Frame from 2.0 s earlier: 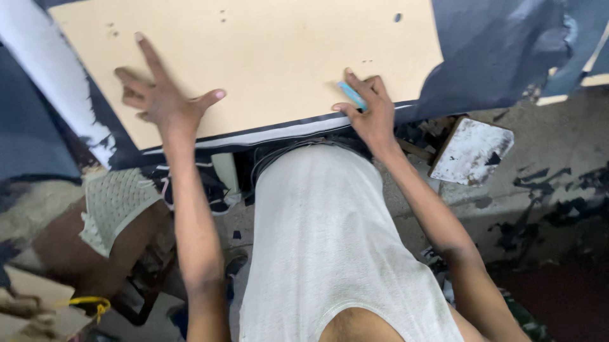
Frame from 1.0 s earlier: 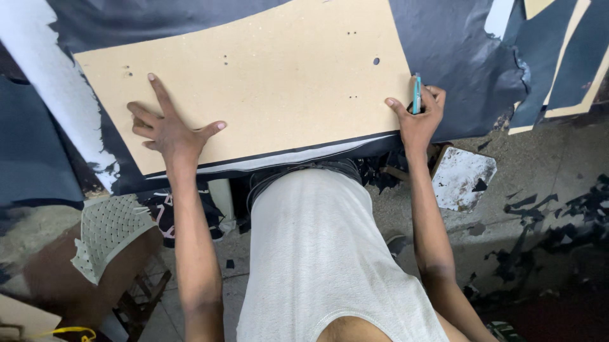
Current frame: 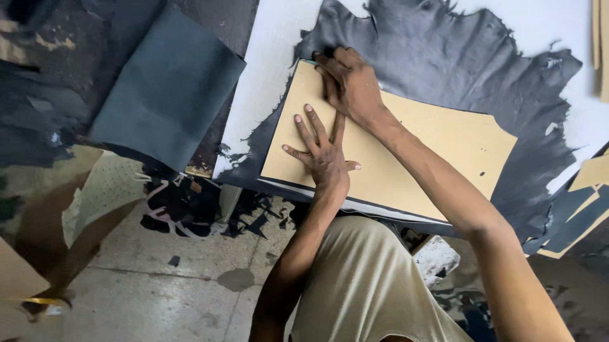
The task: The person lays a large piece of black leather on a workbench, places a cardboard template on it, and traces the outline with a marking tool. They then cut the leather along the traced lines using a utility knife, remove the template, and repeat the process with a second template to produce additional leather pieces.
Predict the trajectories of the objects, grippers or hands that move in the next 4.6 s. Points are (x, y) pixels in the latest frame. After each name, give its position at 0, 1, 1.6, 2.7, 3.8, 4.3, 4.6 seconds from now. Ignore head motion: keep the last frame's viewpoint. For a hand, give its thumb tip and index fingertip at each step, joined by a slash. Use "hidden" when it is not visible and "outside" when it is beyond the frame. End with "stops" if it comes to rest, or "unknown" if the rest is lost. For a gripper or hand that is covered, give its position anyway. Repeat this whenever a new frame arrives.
teal utility knife: (314, 64) (513, 119) (513, 116) (539, 201) (524, 195) (518, 192) (506, 200)
large curved cardboard template: (395, 152) (486, 137) (494, 144) (551, 213) outside outside outside
left hand: (358, 168)/(341, 108) (366, 159)/(342, 92) (356, 162)/(328, 94) (286, 159)/(276, 157) outside (76, 302)/(84, 280) (470, 4)/outside
right hand: (323, 71)/(315, 52) (483, 121)/(483, 101) (515, 132)/(519, 115) (534, 201)/(539, 196) unknown

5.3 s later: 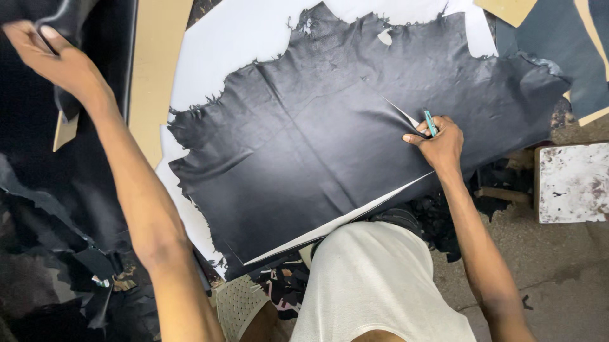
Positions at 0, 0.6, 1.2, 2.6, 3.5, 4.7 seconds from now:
teal utility knife: (431, 123) (368, 218) (344, 120) (403, 188) (391, 102) (252, 154)
black leather panel with blue-grey back: (76, 38) (334, 184) (314, 185) (315, 198) (298, 163) (275, 157)
black leather panel: (309, 171) (309, 171) (309, 171) (309, 171) (309, 171) (223, 193)
left hand: (64, 25)/(62, 30) (342, 239)/(345, 227) (222, 229)/(218, 226) (258, 267)/(260, 262) (249, 213)/(233, 198) (217, 216)/(204, 220)
right hand: (403, 137)/(419, 130) (357, 249)/(345, 214) (334, 136)/(336, 128) (396, 194)/(385, 172) (371, 121)/(395, 106) (238, 163)/(246, 147)

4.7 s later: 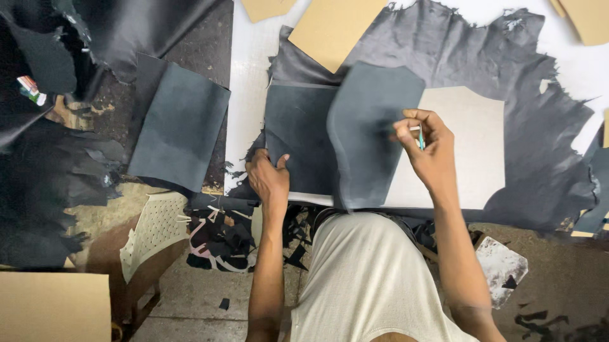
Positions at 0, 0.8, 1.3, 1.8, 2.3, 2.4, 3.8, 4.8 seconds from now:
teal utility knife: (421, 138) outside outside (548, 164) (557, 96) (556, 112) (520, 187) outside
ragged black leather hide: (447, 57) (447, 57) (447, 57) (447, 57) (440, 44) (441, 56) (424, 119) (407, 110)
black leather panel with blue-grey back: (357, 133) (593, 191) outside outside stops
black leather panel: (300, 138) outside outside hidden hidden hidden hidden hidden
long narrow cardboard template: (338, 27) (338, 27) outside outside outside stops
left hand: (286, 159)/(267, 155) (277, 151)/(273, 158) (307, 76)/(300, 75) outside (290, 51)/(277, 59) (286, 62)/(274, 74) (420, 120)/(419, 88) (358, 115)/(339, 90)
right hand: (401, 137)/(408, 124) outside outside (575, 136)/(560, 129) (544, 99)/(556, 107) (545, 111)/(557, 117) (524, 175)/(505, 175) outside

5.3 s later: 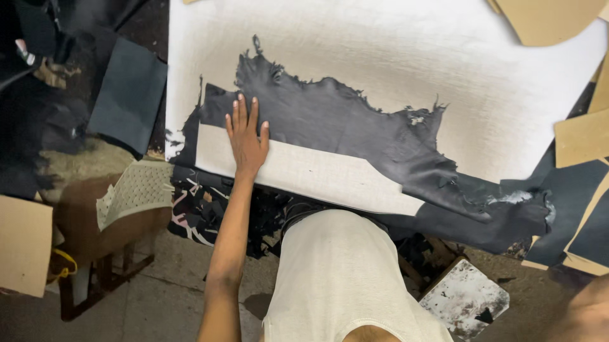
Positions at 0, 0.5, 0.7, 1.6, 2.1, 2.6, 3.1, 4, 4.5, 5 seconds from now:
teal utility knife: (535, 141) (400, 100) (339, 81) (381, 157) (375, 148) (277, 89) (268, 86) (255, 51) (255, 49) (384, 159)
ragged black leather hide: (347, 128) (347, 128) (347, 128) (347, 128) (347, 128) (413, 139) (400, 136) (368, 99) (363, 98) (423, 134)
small rectangular cardboard template: (585, 121) (490, 73) (323, 110) (312, 103) (307, 98) (327, 109) (322, 106) (320, 106) (317, 109) (324, 108)
left hand: (265, 123)/(254, 100) (250, 116)/(247, 105) (247, 117)/(243, 106) (248, 108)/(244, 91) (251, 103)/(246, 85) (249, 87)/(237, 83) (226, 78)/(225, 94) (278, 105)/(258, 83) (278, 104)/(267, 80) (286, 104)/(267, 77)

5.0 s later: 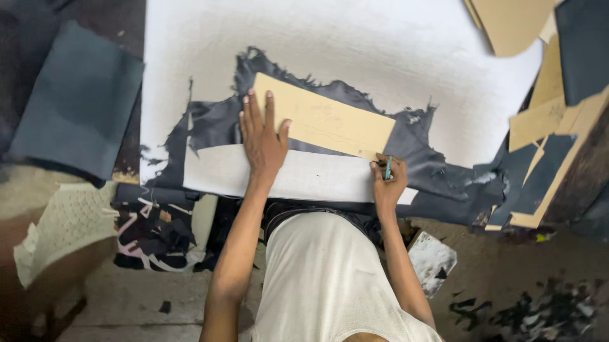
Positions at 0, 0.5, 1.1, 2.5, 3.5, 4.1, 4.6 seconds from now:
teal utility knife: (388, 168) (404, 158) (413, 164) (422, 156) (260, 102) (258, 47) (246, 42)
small rectangular cardboard template: (322, 118) (342, 114) (345, 118) (337, 112) (313, 108) (306, 101) (289, 86)
left hand: (289, 120)/(267, 93) (316, 128)/(279, 91) (311, 134)/(280, 92) (314, 131)/(285, 89) (312, 125)/(271, 91) (300, 116)/(273, 88) (298, 114)/(261, 74)
right hand: (373, 161)/(378, 156) (397, 153)/(401, 147) (400, 160)/(405, 150) (408, 150)/(415, 142) (281, 109)/(261, 93) (256, 88)/(242, 91) (254, 41)/(244, 32)

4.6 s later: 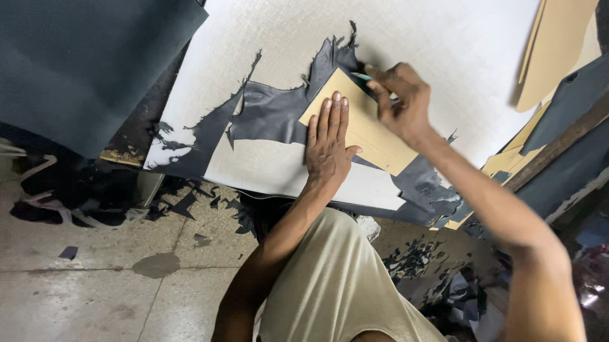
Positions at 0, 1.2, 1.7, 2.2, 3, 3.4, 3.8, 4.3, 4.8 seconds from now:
teal utility knife: (363, 77) (449, 155) hidden hidden (429, 200) (427, 216) (411, 222) (411, 218) (423, 218)
small rectangular cardboard template: (366, 123) (383, 118) (378, 142) (382, 144) (381, 141) (406, 170) (410, 176) (410, 177) (415, 176)
left hand: (360, 149)/(341, 101) (371, 143)/(376, 87) (353, 122)/(358, 93) (358, 124)/(355, 108) (376, 151)/(366, 123) (399, 187)/(411, 167) (401, 193)/(421, 173) (401, 192)/(421, 175) (412, 195)/(436, 180)
right hand: (373, 80)/(368, 67) (439, 157)/(445, 144) (374, 188)/(375, 179) (338, 155)/(338, 131) (406, 201)/(411, 183) (425, 214)/(429, 208) (412, 220)/(412, 215) (411, 216)/(411, 211) (423, 217)/(422, 213)

